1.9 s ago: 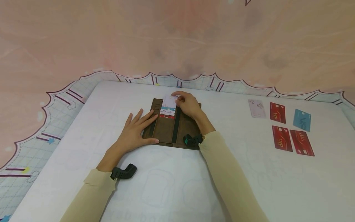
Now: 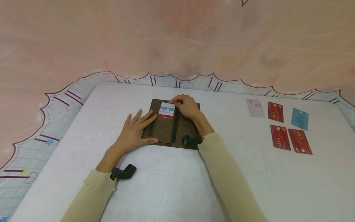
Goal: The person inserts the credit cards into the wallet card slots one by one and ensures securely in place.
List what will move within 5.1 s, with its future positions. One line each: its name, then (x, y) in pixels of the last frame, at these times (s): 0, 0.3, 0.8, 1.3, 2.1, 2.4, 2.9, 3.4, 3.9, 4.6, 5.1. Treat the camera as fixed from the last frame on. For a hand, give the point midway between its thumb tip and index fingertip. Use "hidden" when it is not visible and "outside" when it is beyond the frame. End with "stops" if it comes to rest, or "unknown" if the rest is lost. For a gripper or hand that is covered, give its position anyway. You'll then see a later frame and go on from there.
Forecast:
right hand: (169, 103) (169, 103) (169, 104) (168, 104) (177, 99) (201, 97) (241, 94) (253, 102) (249, 105) (248, 106) (251, 104)

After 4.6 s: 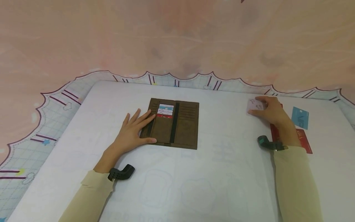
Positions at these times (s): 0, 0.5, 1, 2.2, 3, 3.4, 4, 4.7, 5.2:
white patterned card: (256, 107) (258, 105) (256, 107) (198, 105) (190, 108) (190, 108) (189, 110) (188, 112) (188, 113)
right hand: (248, 105) (250, 103) (254, 97) (199, 98) (189, 101) (188, 103) (187, 106) (186, 109) (186, 111)

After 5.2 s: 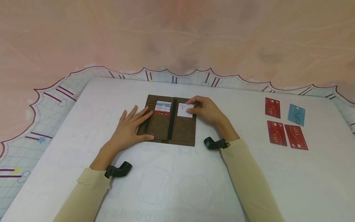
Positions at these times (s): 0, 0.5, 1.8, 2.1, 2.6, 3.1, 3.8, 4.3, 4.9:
right hand: (183, 108) (183, 109) (183, 111) (183, 112) (183, 115) (183, 115) (183, 116) (184, 117) (184, 107)

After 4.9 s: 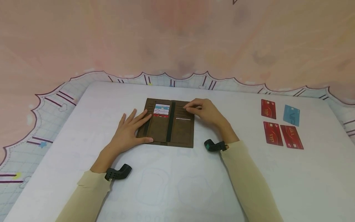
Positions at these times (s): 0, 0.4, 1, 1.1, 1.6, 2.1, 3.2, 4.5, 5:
right hand: (182, 109) (211, 102) (252, 98) (257, 98) (270, 101) (269, 103) (263, 107) (267, 104) (274, 97)

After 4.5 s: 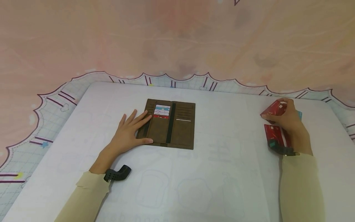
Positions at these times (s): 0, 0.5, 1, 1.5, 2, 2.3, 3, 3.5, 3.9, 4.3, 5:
red VIP card: (274, 110) (276, 110) (274, 103) (253, 96) (223, 94) (208, 95) (192, 102) (186, 105) (185, 106) stops
right hand: (268, 106) (275, 99) (274, 91) (251, 86) (221, 85) (208, 87) (191, 95) (185, 99) (184, 100) (184, 102) (182, 104)

